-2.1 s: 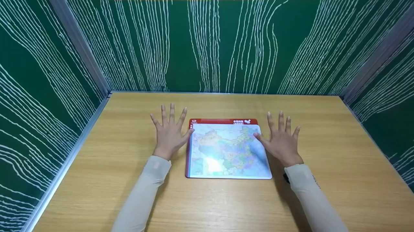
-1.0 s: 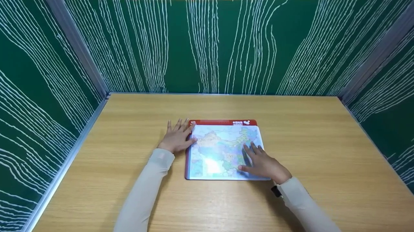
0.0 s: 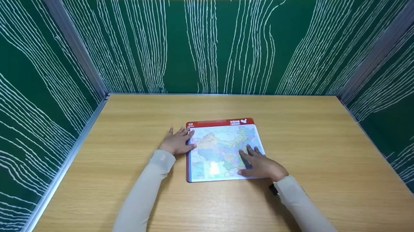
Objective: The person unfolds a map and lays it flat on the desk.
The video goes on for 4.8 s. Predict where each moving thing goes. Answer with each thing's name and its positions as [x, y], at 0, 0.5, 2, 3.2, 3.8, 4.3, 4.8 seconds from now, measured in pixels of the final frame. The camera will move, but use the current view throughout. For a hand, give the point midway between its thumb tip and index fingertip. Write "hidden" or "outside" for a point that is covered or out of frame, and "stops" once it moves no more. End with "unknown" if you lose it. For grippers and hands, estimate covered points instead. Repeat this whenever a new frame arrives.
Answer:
right hand: [247, 160] [249, 158] [254, 149] [254, 146] [257, 135] [250, 145] [245, 155]

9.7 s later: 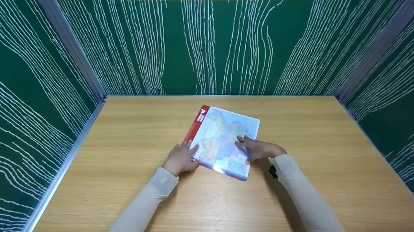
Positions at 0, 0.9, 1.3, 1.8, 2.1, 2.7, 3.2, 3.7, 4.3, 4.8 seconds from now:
right hand: [247, 152] [245, 149] [241, 151] [238, 156] [238, 158] [240, 156] [241, 154] stops

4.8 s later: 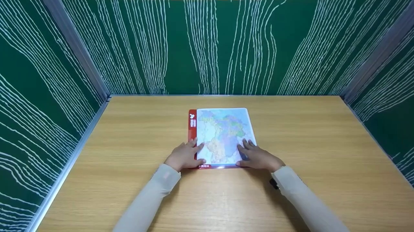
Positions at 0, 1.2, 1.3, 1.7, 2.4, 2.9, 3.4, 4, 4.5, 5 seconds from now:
right hand: [245, 153] [254, 136] [257, 133] [264, 130] [266, 132] [263, 134] [263, 133] [262, 134] [260, 137] [260, 137]

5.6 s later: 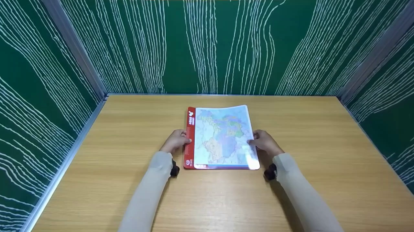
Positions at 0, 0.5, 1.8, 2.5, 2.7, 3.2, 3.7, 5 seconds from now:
left hand: [199, 138] [199, 138] [196, 139] [194, 139] [193, 138] [192, 138] stops

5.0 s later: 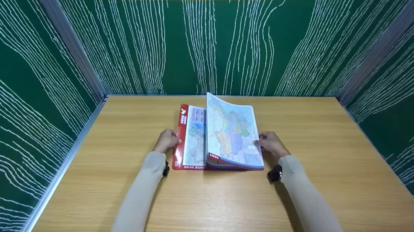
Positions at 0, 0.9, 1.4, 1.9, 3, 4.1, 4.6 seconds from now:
left hand: [188, 138] [186, 138] [186, 138] [185, 138] [181, 138] [179, 138] [177, 137]
right hand: [262, 139] [264, 139] [265, 139] [266, 138] [271, 138] stops

